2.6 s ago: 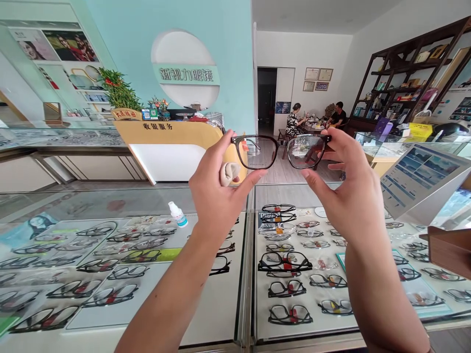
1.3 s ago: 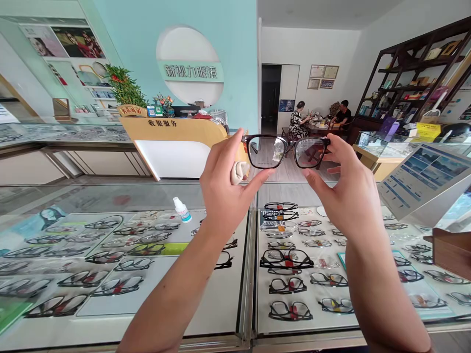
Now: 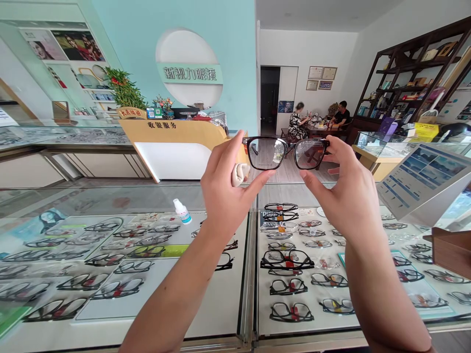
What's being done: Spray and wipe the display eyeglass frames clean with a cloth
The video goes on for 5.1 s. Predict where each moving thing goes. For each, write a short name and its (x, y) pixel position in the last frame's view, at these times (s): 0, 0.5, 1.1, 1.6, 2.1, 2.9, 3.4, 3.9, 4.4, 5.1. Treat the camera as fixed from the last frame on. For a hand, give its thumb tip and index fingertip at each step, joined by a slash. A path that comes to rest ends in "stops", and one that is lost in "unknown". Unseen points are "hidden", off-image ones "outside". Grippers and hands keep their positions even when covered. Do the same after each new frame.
black-framed eyeglasses: (287, 152) (289, 153) (287, 153) (271, 146) (270, 145) (270, 146) (268, 146) (270, 147) (276, 150) (282, 151)
beige cleaning cloth: (240, 175) (239, 176) (239, 175) (223, 164) (222, 163) (221, 163) (220, 162) (222, 163) (229, 169) (234, 172)
left hand: (275, 172)/(246, 131) (274, 175)/(247, 132) (275, 173)/(244, 135) (256, 163)/(230, 125) (254, 162)/(231, 126) (253, 162)/(230, 125) (250, 162)/(229, 126) (254, 162)/(230, 130) (263, 168)/(237, 131) (268, 170)/(241, 133)
right hand: (305, 172)/(319, 136) (304, 172)/(320, 136) (300, 172)/(316, 136) (301, 169)/(310, 124) (300, 170)/(309, 123) (299, 171)/(309, 123) (297, 172)/(307, 123) (298, 171)/(306, 124) (296, 167)/(310, 131) (302, 161)/(312, 132)

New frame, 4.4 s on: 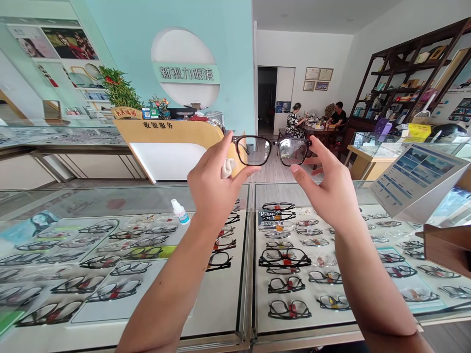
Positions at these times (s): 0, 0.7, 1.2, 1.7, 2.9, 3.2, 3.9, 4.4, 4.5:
black-framed eyeglasses: (273, 150) (279, 151) (280, 153) (260, 147) (267, 146) (270, 148) (271, 149) (265, 155) (263, 156)
beige cleaning cloth: (227, 169) (232, 172) (236, 171) (216, 161) (221, 165) (224, 168) (227, 168) stops
left hand: (261, 167)/(234, 132) (265, 170)/(239, 134) (266, 170)/(241, 137) (246, 160)/(225, 129) (252, 160)/(226, 130) (256, 163)/(229, 130) (258, 165)/(231, 128) (259, 167)/(229, 135) (258, 166)/(232, 137)
right hand: (292, 167)/(306, 132) (298, 161)/(308, 133) (298, 158)/(307, 135) (291, 169)/(295, 134) (303, 159)/(302, 135) (310, 153)/(307, 136) (314, 150)/(312, 140) (303, 156)/(303, 147) (303, 157)/(298, 147)

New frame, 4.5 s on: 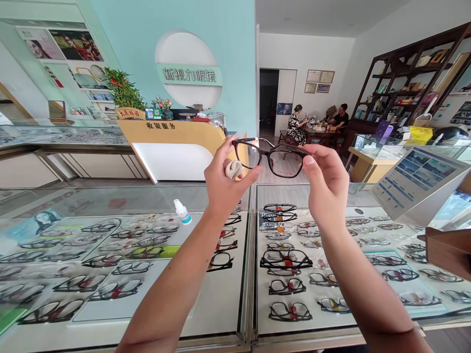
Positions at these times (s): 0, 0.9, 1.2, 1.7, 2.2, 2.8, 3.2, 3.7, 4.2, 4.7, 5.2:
black-framed eyeglasses: (266, 158) (266, 161) (276, 170) (276, 175) (277, 173) (274, 163) (275, 168) (292, 201) (293, 236) (291, 240) (286, 241)
beige cleaning cloth: (233, 170) (234, 170) (245, 174) (248, 176) (249, 175) (253, 179) (252, 177) (276, 198) (284, 232) (274, 229) (266, 225)
left hand: (261, 167)/(235, 139) (262, 167)/(238, 140) (270, 175)/(253, 142) (277, 182)/(261, 142) (277, 179)/(262, 148) (280, 171)/(272, 176) (275, 173)/(270, 174) (282, 200)/(282, 203) (281, 232)/(281, 238) (280, 237)/(282, 242) (267, 225)/(265, 224)
right hand: (306, 159)/(300, 149) (303, 161)/(292, 151) (285, 171)/(281, 168) (283, 174)/(280, 180) (280, 172)/(280, 179) (278, 173)/(271, 173) (279, 179)/(271, 181) (314, 177)/(336, 201) (305, 191)/(325, 204) (294, 208)/(301, 216) (296, 224)/(298, 224)

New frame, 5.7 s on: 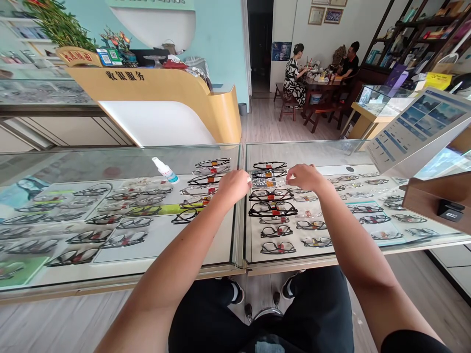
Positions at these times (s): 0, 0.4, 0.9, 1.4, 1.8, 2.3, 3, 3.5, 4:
clear-framed eyeglasses with orange tag: (268, 182) (266, 169) (278, 138) hidden hidden (223, 166) hidden hidden (210, 151)
beige cleaning cloth: (249, 183) (243, 172) (251, 168) (245, 168) (237, 173) (237, 172) (242, 176) (241, 174) (227, 167)
left hand: (249, 185)/(248, 188) (252, 178)/(249, 177) (274, 168)/(265, 170) (264, 166)/(261, 161) (264, 168)/(262, 170) (263, 168)/(260, 169) (268, 172)/(265, 172) (267, 171)/(267, 171) (254, 160)/(256, 161)
right hand: (288, 181)/(288, 183) (286, 161)/(290, 165) (279, 153)/(284, 149) (274, 157)/(278, 154) (262, 171)/(267, 169) (286, 153)/(282, 156) (268, 167)/(269, 159) (272, 165)/(280, 147) (283, 165)/(281, 149)

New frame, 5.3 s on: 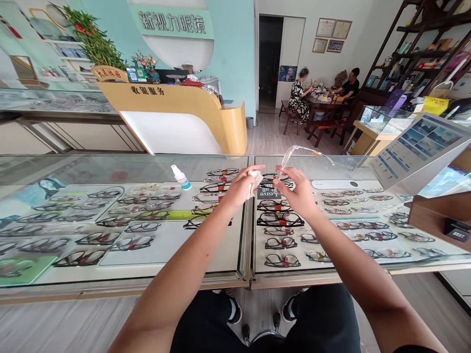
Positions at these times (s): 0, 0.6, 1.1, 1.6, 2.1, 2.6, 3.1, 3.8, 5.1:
clear-framed eyeglasses with orange tag: (284, 168) (285, 167) (288, 168) (289, 168) (287, 169) (271, 177) (261, 183) (275, 172) (282, 170)
beige cleaning cloth: (255, 180) (251, 190) (246, 194) stops
small white spray bottle: (181, 177) (181, 177) (177, 174) (173, 171) (202, 167) (230, 176) (245, 181) (258, 183) (177, 173)
left hand: (258, 180)/(266, 169) (247, 183)/(249, 176) (193, 170)/(159, 163) (193, 166)/(187, 164) (213, 153)/(210, 163) (223, 151)/(239, 184) (252, 166)/(248, 188) (265, 176)/(254, 195) (193, 175)/(182, 169)
right hand: (274, 180)/(272, 171) (277, 179)/(275, 171) (278, 180)/(277, 173) (279, 179)/(278, 173) (277, 179)/(276, 175) (268, 193)/(258, 188) (262, 199)/(249, 197) (277, 179)/(265, 176) (284, 175)/(272, 171)

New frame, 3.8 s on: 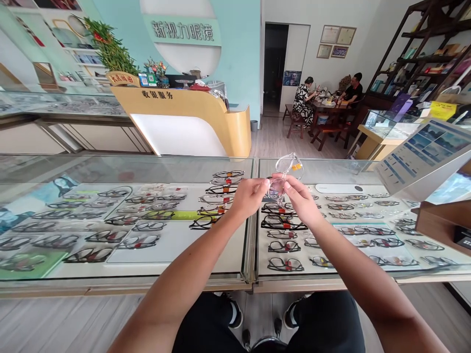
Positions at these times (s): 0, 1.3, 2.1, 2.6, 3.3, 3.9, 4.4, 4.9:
beige cleaning cloth: (251, 196) (251, 196) (257, 193) (255, 192) (261, 186) (268, 180) (267, 178) (263, 180)
small white spray bottle: (265, 184) (184, 174) (185, 178) stops
left hand: (270, 178)/(259, 197) (199, 176)/(188, 170) (254, 200)/(253, 197) (251, 200)/(249, 201) unknown
right hand: (283, 182)/(270, 178) (289, 177)/(277, 174) (290, 177)/(279, 173) (288, 177)/(277, 175) (287, 179)/(276, 176) stops

